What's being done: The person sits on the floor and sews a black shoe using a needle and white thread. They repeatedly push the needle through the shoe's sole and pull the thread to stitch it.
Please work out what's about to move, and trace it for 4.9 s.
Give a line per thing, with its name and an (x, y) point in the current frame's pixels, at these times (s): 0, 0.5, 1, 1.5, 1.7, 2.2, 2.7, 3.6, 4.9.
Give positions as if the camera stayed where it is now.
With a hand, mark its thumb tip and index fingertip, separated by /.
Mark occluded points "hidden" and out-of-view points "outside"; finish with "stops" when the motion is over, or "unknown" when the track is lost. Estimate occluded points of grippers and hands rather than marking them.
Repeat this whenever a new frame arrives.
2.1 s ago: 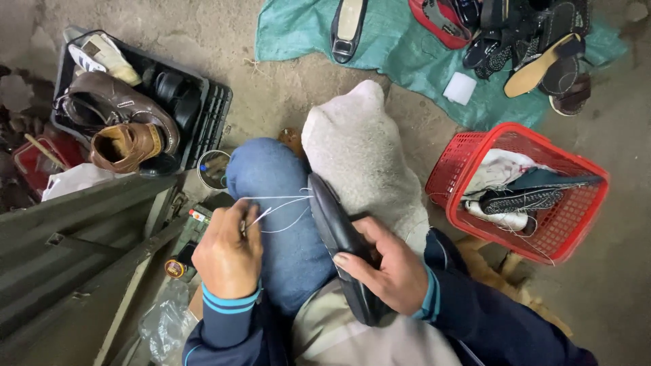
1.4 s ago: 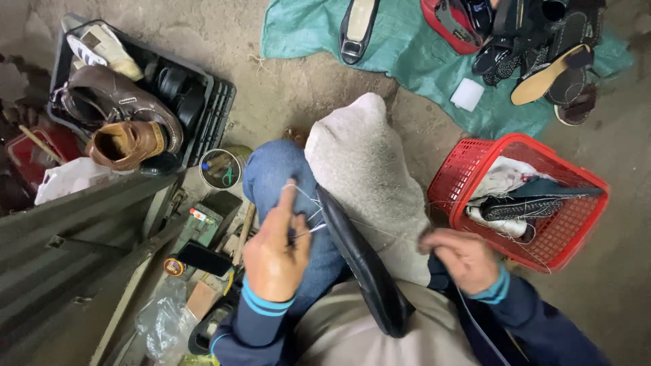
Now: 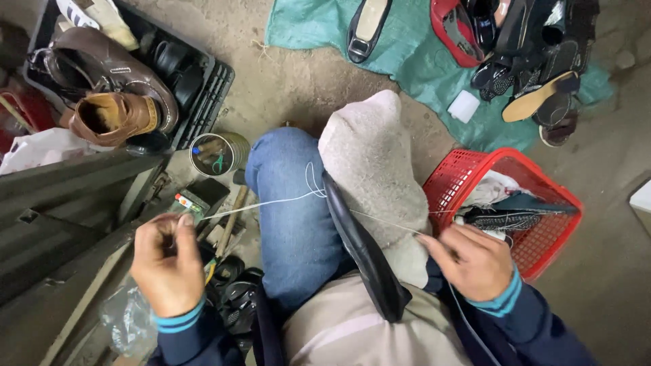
black flat shoe with buckle: (365, 251) (365, 251) (363, 245) (369, 243) (369, 242) (373, 244) (369, 242) (436, 191) (429, 218)
sewing awl needle: (193, 221) (312, 213) (317, 222) (322, 230) (322, 229) (308, 226) (272, 225) (337, 200) (375, 196)
white thread: (280, 201) (319, 194) (281, 198) (280, 200) (281, 198) (282, 202) (294, 190) stops
left hand: (183, 219)/(184, 232) (305, 200)/(307, 196) (307, 214)/(314, 198) (304, 222)/(320, 195) (304, 221)/(322, 193) (304, 222)/(312, 202) (254, 219)/(273, 201) (335, 226)/(335, 190) (351, 224)/(371, 195)
right hand: (423, 237)/(453, 257) (504, 261)/(478, 281) (380, 232)/(399, 244) (403, 248)/(435, 266) (407, 250)/(434, 271) (513, 202)/(535, 183) (401, 262)/(387, 240) (440, 201)/(427, 187) (408, 234)/(413, 204)

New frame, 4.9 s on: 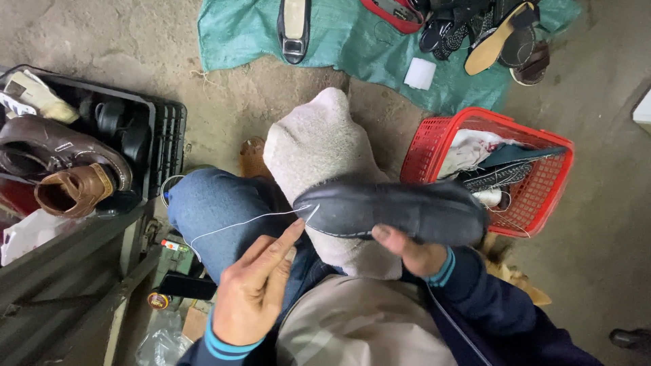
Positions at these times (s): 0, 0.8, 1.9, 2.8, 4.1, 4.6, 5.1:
black flat shoe with buckle: (392, 211) (393, 250) (395, 246) (362, 265) (267, 268) (289, 260) (291, 259)
sewing awl needle: (304, 222) (307, 201) (311, 204) (291, 224) (235, 255) (235, 270) (245, 265)
white thread: (249, 220) (243, 222) (240, 229) (240, 214) (196, 242) (206, 232) (216, 227)
left hand: (287, 256)/(299, 223) (271, 233)/(313, 200) (284, 234)/(318, 199) (268, 248)/(290, 221) (218, 272)/(233, 256) (223, 290)/(236, 267) (222, 285)/(246, 263)
right hand: (375, 233)/(374, 201) (382, 257)/(367, 251) (377, 230)/(387, 241) (358, 283)/(335, 257) (328, 290)/(324, 292) (293, 252)/(283, 256) (292, 251)/(279, 244)

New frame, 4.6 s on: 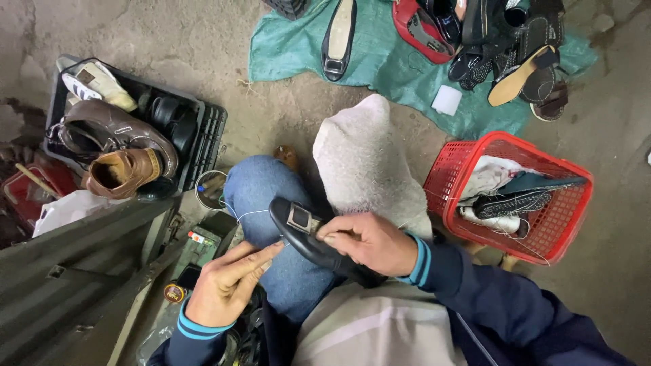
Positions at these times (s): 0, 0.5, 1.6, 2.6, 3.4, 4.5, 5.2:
black flat shoe with buckle: (325, 246) (324, 249) (321, 236) (326, 236) (334, 230) (319, 225) (324, 234)
sewing awl needle: (279, 246) (287, 244) (290, 228) (300, 228) (296, 225) (274, 231) (276, 245)
white thread: (249, 213) (255, 212) (273, 209) (274, 207) (274, 200) (261, 205) (257, 210)
left hand: (265, 265)/(280, 243) (264, 260)/(288, 242) (261, 235)/(294, 229) (292, 234)/(306, 227) (309, 232)/(277, 238) (259, 241)/(267, 231) (256, 250)/(271, 248)
right hand: (331, 238)/(320, 242) (326, 241)/(314, 234) (323, 238)/(322, 251) (330, 240)/(313, 228) (347, 230)/(331, 228) (293, 250)/(282, 192) (307, 250)/(276, 208)

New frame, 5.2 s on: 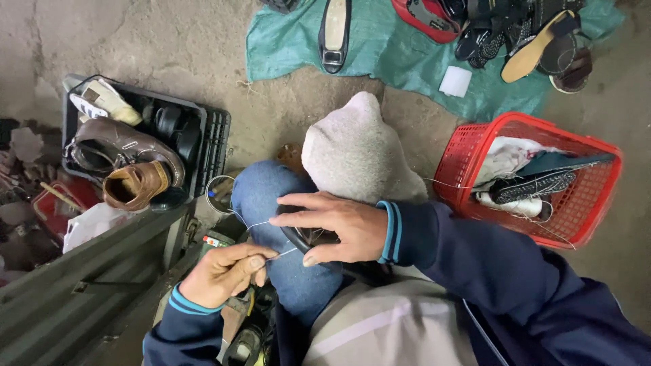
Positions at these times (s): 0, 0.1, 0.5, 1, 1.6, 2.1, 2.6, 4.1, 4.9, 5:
left hand: (260, 261)/(276, 257) (263, 261)/(276, 250) (273, 256)/(281, 245) (290, 250)/(287, 247) (285, 250)/(286, 245) (284, 251)/(288, 244) (295, 248)/(282, 248) (274, 260)/(292, 244) (266, 262)/(289, 244) (262, 261)/(287, 243)
right hand: (309, 260)/(275, 221) (309, 261)/(276, 221) (302, 258)/(272, 220) (318, 239)/(295, 207) (293, 232)/(275, 222) (296, 229)/(276, 219) (295, 222)/(279, 214) (306, 265)/(276, 204) (339, 228)/(306, 207) (328, 225)/(303, 214)

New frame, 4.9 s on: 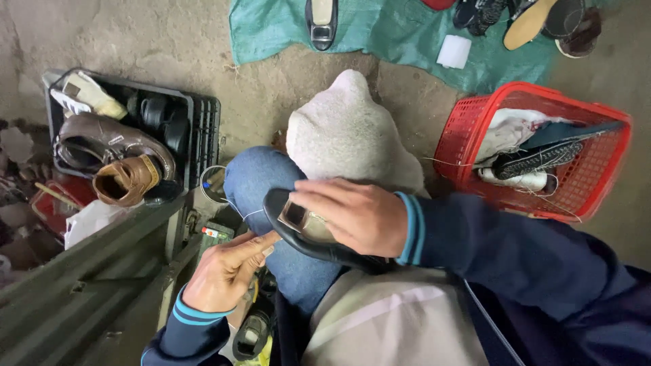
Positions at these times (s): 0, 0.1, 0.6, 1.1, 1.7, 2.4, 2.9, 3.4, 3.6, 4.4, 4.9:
black flat shoe with buckle: (323, 234) (323, 235) (321, 241) (323, 234) (338, 231) (333, 225) (337, 224) (344, 221) (351, 218) (360, 216) (387, 216)
sewing awl needle: (275, 240) (273, 239) (270, 242) (275, 238) (287, 226) (231, 250) (284, 206) (284, 207) (302, 207) (323, 220) (319, 206)
white thread: (252, 212) (250, 211) (248, 214) (251, 212) (253, 211) (272, 208) (236, 207) (459, 170) (256, 210) (270, 202) (280, 197)
left hand: (258, 253)/(280, 233) (254, 252)/(278, 232) (253, 254)/(276, 237) (261, 251)/(281, 230) (295, 224)/(279, 234) (247, 246)/(238, 250) (298, 195)/(286, 172) (291, 212)/(288, 190) (306, 214)/(304, 193) (332, 223)/(318, 193) (312, 249)/(306, 216)
right hand: (329, 215)/(292, 195) (317, 213)/(290, 203) (294, 220)/(282, 207) (321, 213)/(304, 194) (312, 249)/(278, 205) (307, 240)/(269, 188) (373, 229)/(366, 226) (535, 159)/(539, 143) (474, 172)/(485, 154) (366, 230)/(380, 221) (404, 199)/(391, 198)

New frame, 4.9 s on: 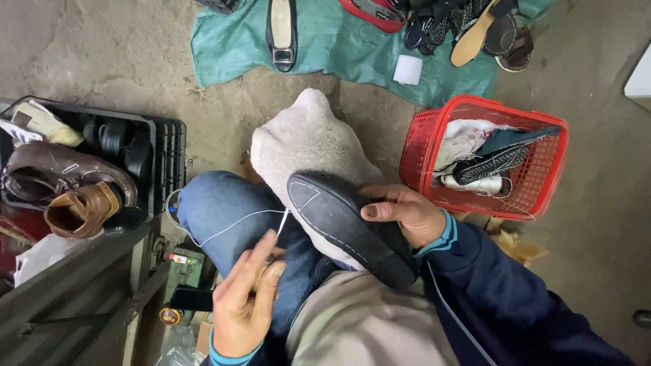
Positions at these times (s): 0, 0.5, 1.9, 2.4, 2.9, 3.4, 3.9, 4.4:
black flat shoe with buckle: (351, 229) (351, 230) (314, 255) (310, 247) (294, 256) (291, 262) (286, 260) (298, 257)
sewing awl needle: (282, 224) (318, 215) (270, 253) (273, 234) (250, 263) (245, 270) (250, 266) (251, 271)
white thread: (244, 218) (249, 214) (231, 236) (235, 224) (220, 232) (212, 240) (206, 243) (221, 239)
left hand: (277, 267)/(269, 235) (299, 251)/(308, 227) (244, 288)/(260, 255) (247, 259)/(274, 231) (235, 286)/(252, 260) (233, 293)/(248, 266) (237, 290)/(251, 264) (240, 291)/(253, 266)
right hand: (365, 211)/(354, 211) (364, 218)/(352, 213) (313, 286)/(295, 245) (309, 269)/(293, 240) (297, 285)/(277, 267) (304, 237)/(291, 232) (324, 271)/(325, 278) (293, 253)/(278, 251)

